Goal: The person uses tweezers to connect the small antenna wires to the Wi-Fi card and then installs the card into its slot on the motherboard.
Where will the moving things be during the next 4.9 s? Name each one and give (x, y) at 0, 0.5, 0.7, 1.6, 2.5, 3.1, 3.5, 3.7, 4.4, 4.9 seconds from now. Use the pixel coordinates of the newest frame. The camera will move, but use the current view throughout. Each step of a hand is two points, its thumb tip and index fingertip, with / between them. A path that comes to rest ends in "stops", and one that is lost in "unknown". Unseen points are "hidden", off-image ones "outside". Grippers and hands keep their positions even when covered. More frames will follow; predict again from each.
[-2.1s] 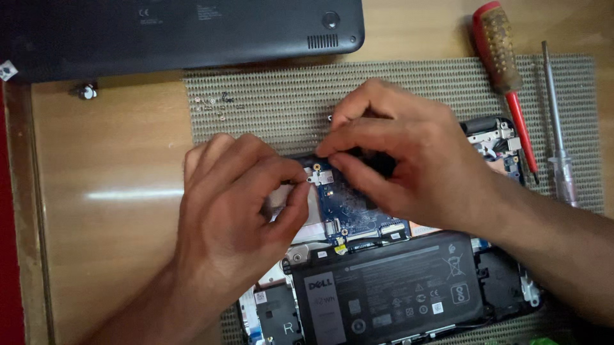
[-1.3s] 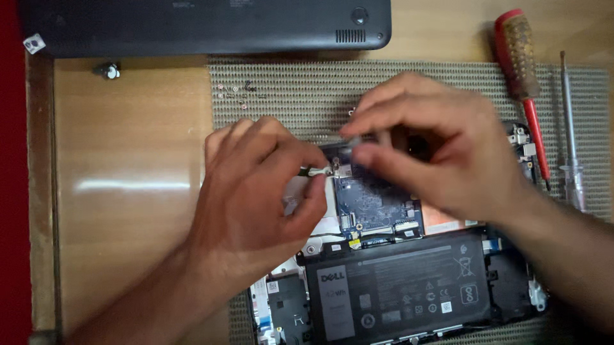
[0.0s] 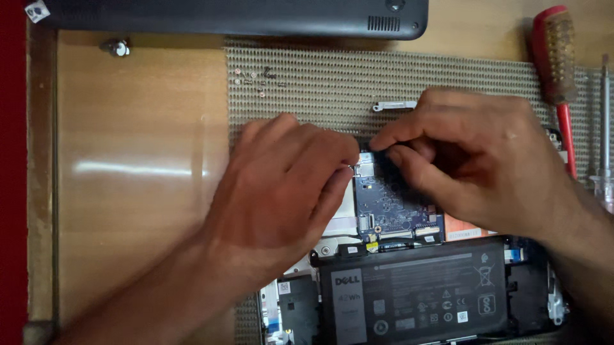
left hand: (344, 166)/(348, 165) (339, 164)/(354, 159) (337, 167)/(352, 159) (323, 168)/(343, 166) (322, 155)/(332, 181) (328, 160)/(321, 183) (328, 171)/(334, 166) (342, 176)/(344, 161) (335, 173)/(341, 164) (329, 166)/(341, 161)
right hand: (395, 146)/(376, 142) (394, 160)/(376, 160) (397, 151)/(369, 151) (443, 102)/(399, 91) (418, 117)/(395, 118) (409, 122)/(391, 134) (421, 132)/(382, 143) (430, 132)/(383, 145) (421, 175)/(367, 155) (414, 170)/(367, 157)

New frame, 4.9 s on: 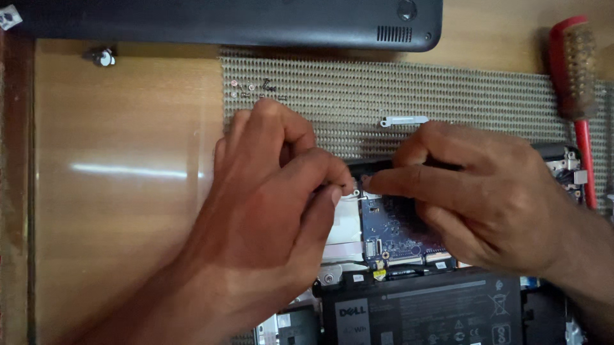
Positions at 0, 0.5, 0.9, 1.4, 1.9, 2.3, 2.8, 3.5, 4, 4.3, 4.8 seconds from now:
thin antenna wires with metal connectors: (352, 196) (349, 187) (354, 191) (361, 196) (360, 195) (364, 185) (365, 186) (365, 188) (355, 185) (363, 196) (360, 194)
left hand: (331, 192)/(344, 186) (343, 195)/(342, 176) (333, 168)/(344, 199) (343, 165)/(335, 204) (331, 190)/(348, 182) (360, 180)/(353, 179) (365, 179)/(360, 183) (365, 178)/(358, 182) (357, 194)/(357, 184) (354, 188)/(355, 198) (353, 177)/(339, 209)
right hand: (427, 201)/(372, 179) (444, 174)/(388, 162) (455, 146)/(397, 153) (430, 182)/(375, 177) (441, 158)/(391, 149) (431, 156)/(388, 158) (429, 167)/(386, 157) (428, 167)/(385, 158) (434, 158)/(387, 157) (426, 171)/(382, 170) (423, 176)/(374, 178)

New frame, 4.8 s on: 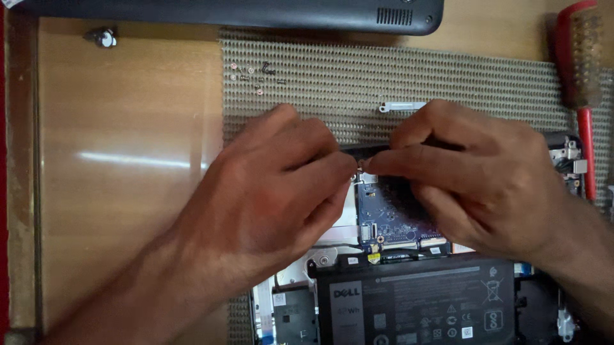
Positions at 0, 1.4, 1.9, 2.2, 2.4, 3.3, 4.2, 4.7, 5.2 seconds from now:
left hand: (349, 159)/(334, 190) (345, 160)/(331, 185) (333, 166)/(330, 182) (346, 173)/(337, 176) (348, 179)/(336, 173) (340, 169)/(331, 173) (342, 168)/(333, 185) (327, 153)/(329, 183) (336, 149)/(322, 183)
right hand: (418, 160)/(371, 162) (413, 170)/(370, 168) (435, 144)/(383, 144) (430, 149)/(379, 148) (427, 156)/(379, 149) (430, 157)/(390, 150) (407, 152)/(376, 150) (404, 168)/(372, 163) (400, 156)/(375, 155)

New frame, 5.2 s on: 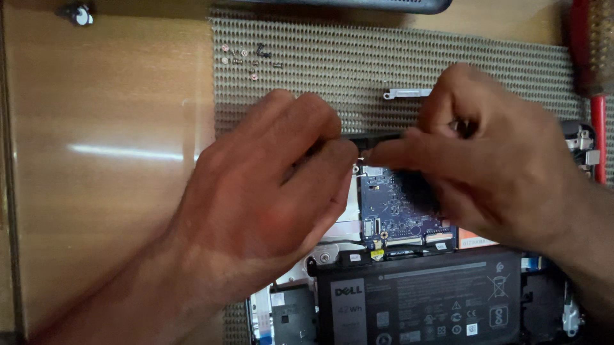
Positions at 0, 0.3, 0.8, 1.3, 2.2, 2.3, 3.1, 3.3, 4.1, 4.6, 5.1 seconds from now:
thin antenna wires with metal connectors: (360, 168) (360, 172) (364, 174) (369, 176) hidden hidden hidden hidden hidden hidden (359, 174)
left hand: (339, 140)/(323, 177) (341, 152)/(322, 178) (366, 144)/(333, 163) (368, 155)/(356, 167) (365, 149)/(358, 156) (364, 146)/(357, 154) (358, 142)/(334, 163) (360, 147)/(362, 146) (362, 140)/(336, 170) (370, 143)/(355, 169) (317, 175)/(343, 173)
right hand: (405, 147)/(379, 146) (432, 125)/(392, 129) (420, 122)/(386, 122) (429, 120)/(390, 123) (421, 114)/(384, 120) (424, 114)/(384, 116) (420, 115)/(381, 117) (421, 116)/(379, 116) (423, 121)/(380, 111) (427, 119)/(384, 118) (411, 145)/(382, 144)

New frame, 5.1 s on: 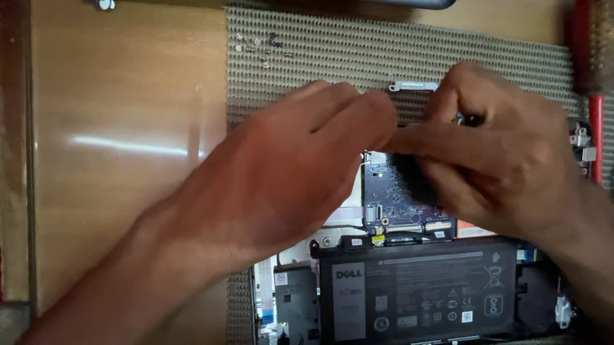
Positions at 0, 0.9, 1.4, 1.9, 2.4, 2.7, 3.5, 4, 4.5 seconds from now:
left hand: (325, 159)/(351, 156) (347, 156)/(372, 147) (343, 150)/(371, 128) (344, 159)/(370, 137) (354, 150)/(370, 136) (350, 148)/(380, 131) (353, 142)/(363, 148) (358, 134)/(351, 143) (350, 136)/(340, 149)
right hand: (415, 134)/(387, 133) (425, 121)/(399, 125) (421, 119)/(381, 127) (420, 129)/(381, 126) (416, 150)/(385, 135) (400, 143)/(386, 134) (397, 142)/(441, 153) (413, 132)/(394, 134) (409, 136)/(396, 127)

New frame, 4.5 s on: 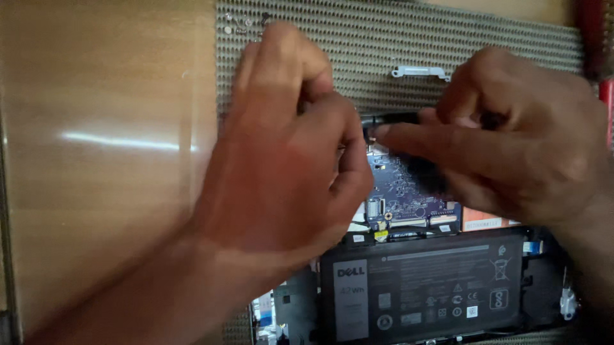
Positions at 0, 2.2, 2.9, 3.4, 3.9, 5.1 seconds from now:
left hand: (344, 129)/(333, 143) (346, 128)/(345, 153) (349, 111)/(361, 137) (336, 118)/(339, 135) (346, 122)/(346, 138) (343, 118)/(340, 156)

